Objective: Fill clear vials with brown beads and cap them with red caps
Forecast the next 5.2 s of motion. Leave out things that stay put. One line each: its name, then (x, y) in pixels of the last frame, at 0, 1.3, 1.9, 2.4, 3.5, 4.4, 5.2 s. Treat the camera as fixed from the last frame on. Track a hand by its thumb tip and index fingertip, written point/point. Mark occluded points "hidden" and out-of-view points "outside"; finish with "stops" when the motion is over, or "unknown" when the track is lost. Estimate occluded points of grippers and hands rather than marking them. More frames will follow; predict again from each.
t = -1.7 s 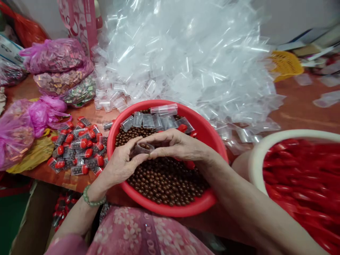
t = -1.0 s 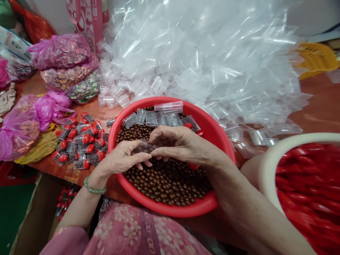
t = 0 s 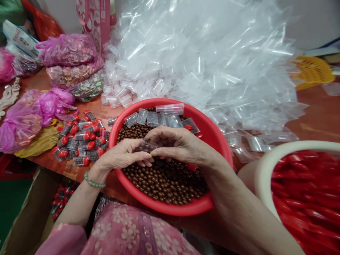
clear plastic vial: (146, 147) (148, 145) (141, 141) (139, 141) (135, 138) (136, 139) (141, 144)
red vial cap: hidden hidden hidden (176, 122) (151, 136) (153, 136) (146, 136)
left hand: (156, 157)/(154, 157) (155, 149)/(154, 143) (151, 145)/(149, 140) (152, 145)/(150, 142) (146, 139)/(147, 139) (149, 143)/(149, 143) (152, 148)/(152, 149)
right hand: (150, 154)/(146, 143) (190, 144)/(188, 141) (164, 132)/(165, 130) (175, 124)/(179, 118) (148, 141)/(149, 140) (153, 140)/(149, 131) (149, 138)/(140, 130)

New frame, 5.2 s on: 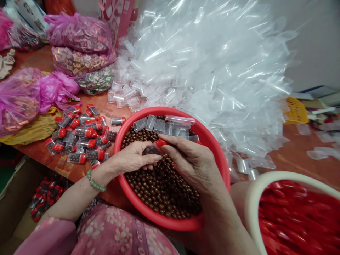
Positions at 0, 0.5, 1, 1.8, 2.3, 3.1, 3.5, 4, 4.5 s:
clear plastic vial: (151, 151) (151, 154) (148, 149) (145, 154) (147, 156) (120, 144) hidden hidden hidden
red vial cap: (160, 145) (158, 147) (152, 144) (149, 147) (154, 145) (126, 137) hidden hidden hidden
clear plastic vial: (160, 126) (160, 126) (160, 126) (160, 126) (160, 126) (160, 126) (160, 126) (161, 126) (152, 147)
left hand: (165, 158)/(162, 158) (169, 162)/(158, 163) (169, 161)/(161, 161) (164, 160)/(154, 163) (153, 134)/(159, 157) (118, 128)/(124, 143) (93, 118)/(88, 118) (137, 143)/(142, 137) (154, 182)/(145, 136)
right hand: (163, 147)/(155, 136) (158, 152)/(152, 140) (141, 161)/(149, 132) (137, 162)/(147, 136) (136, 162)/(149, 130) (136, 157)/(141, 125) (173, 142)/(172, 134) (158, 130)/(159, 126) (151, 152)/(149, 143)

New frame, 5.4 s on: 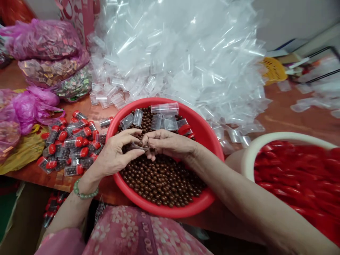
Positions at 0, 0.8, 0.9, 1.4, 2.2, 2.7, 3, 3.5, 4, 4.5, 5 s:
clear plastic vial: (138, 145) (142, 143) (146, 146) (141, 145) (141, 148) (141, 150) (144, 149) (148, 148) (135, 142) (136, 141) (143, 146)
red vial cap: hidden hidden hidden (166, 143) (190, 141) (174, 145) (163, 149) (165, 147) (153, 144) (151, 144) (146, 134)
left hand: (144, 151)/(147, 144) (150, 149)/(151, 144) (152, 151)/(153, 146) (151, 151)/(151, 144) (154, 155)/(152, 150) (152, 158)/(150, 157) (154, 157)/(151, 152) (171, 158)/(153, 150) (154, 148)/(144, 138) (154, 148)/(144, 138) (156, 154)/(156, 145)
right hand: (149, 145)/(145, 150) (183, 136)/(177, 135) (177, 142)/(173, 140) (165, 144)/(168, 146) (189, 134)/(184, 131) (144, 157)/(147, 149) (151, 159)/(153, 148) (170, 113)/(169, 111) (156, 133)/(150, 128) (154, 149)/(145, 142) (148, 137)/(145, 130)

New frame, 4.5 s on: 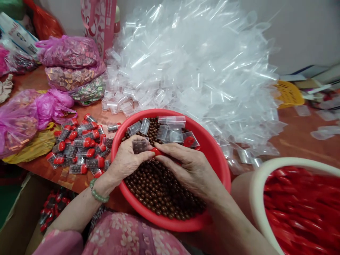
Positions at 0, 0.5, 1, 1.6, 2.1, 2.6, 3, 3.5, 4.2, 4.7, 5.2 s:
clear plastic vial: (141, 146) (147, 152) (146, 152) (148, 156) (146, 151) (144, 156) (104, 136) hidden hidden hidden hidden
red vial cap: (156, 151) (152, 140) (150, 143) (150, 150) (148, 145) (146, 148) (106, 130) hidden hidden hidden hidden
clear plastic vial: (144, 126) (144, 126) (144, 126) (144, 126) (144, 126) (144, 126) (144, 126) (144, 126) (146, 141) (146, 151) (146, 146)
left hand: (159, 154)/(149, 145) (160, 161)/(160, 152) (162, 159)/(159, 157) (159, 166)/(157, 165) (162, 156)/(155, 160) (159, 160)/(153, 163) (112, 133)/(112, 135) (109, 132)/(107, 127) (144, 167)/(139, 147) stops
right hand: (158, 156)/(151, 148) (154, 143)/(152, 136) (153, 147)/(150, 143) (153, 153)/(150, 153) (141, 161)/(142, 135) (138, 166)/(139, 139) (142, 163)/(141, 147) (151, 132)/(148, 124) (144, 139)/(143, 138) (145, 149)/(144, 147) (157, 149)/(148, 149)

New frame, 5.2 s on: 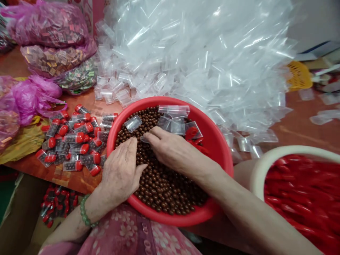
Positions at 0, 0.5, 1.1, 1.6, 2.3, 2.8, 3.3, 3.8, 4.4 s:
clear plastic vial: (145, 139) (145, 145) (145, 152) (151, 151) (146, 149) (148, 143) (156, 151) (152, 155) (151, 154)
left hand: (144, 163)/(139, 140) (145, 163)/(138, 141) (149, 166)/(138, 139) (155, 160)/(158, 140) (153, 158)/(152, 146) (153, 154)/(157, 146) (157, 160)/(160, 155) (159, 165)/(165, 156) (157, 164)/(159, 159)
right hand: (156, 143)/(146, 142) (149, 139)/(143, 140) (146, 160)/(137, 152) (157, 166)/(143, 150) (158, 169)/(147, 149) (163, 169)/(155, 138) (158, 161)/(157, 150) (153, 167)/(155, 154) (150, 167)/(160, 155)

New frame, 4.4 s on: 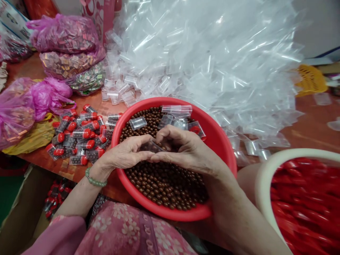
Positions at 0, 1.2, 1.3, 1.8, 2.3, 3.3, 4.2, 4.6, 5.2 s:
clear plastic vial: (152, 147) (154, 148) (149, 145) (151, 142) (145, 137) (140, 136) (146, 140) (146, 142) (144, 143)
red vial cap: hidden hidden hidden hidden (195, 132) (157, 143) (168, 132) (153, 135) (150, 135)
left hand: (158, 157)/(160, 153) (161, 156)/(162, 149) (162, 153)/(163, 145) (160, 155)/(160, 142) (159, 153)/(155, 137) (159, 142)/(149, 139) (161, 150)/(157, 144) (161, 153)/(160, 146) (160, 153)/(156, 147)
right hand: (151, 157)/(161, 148) (201, 142)/(202, 143) (200, 142)/(200, 142) (183, 142)/(179, 140) (189, 134)/(195, 125) (156, 148)/(151, 143) (164, 135)/(164, 130) (152, 137)/(154, 134) (150, 135)/(151, 134)

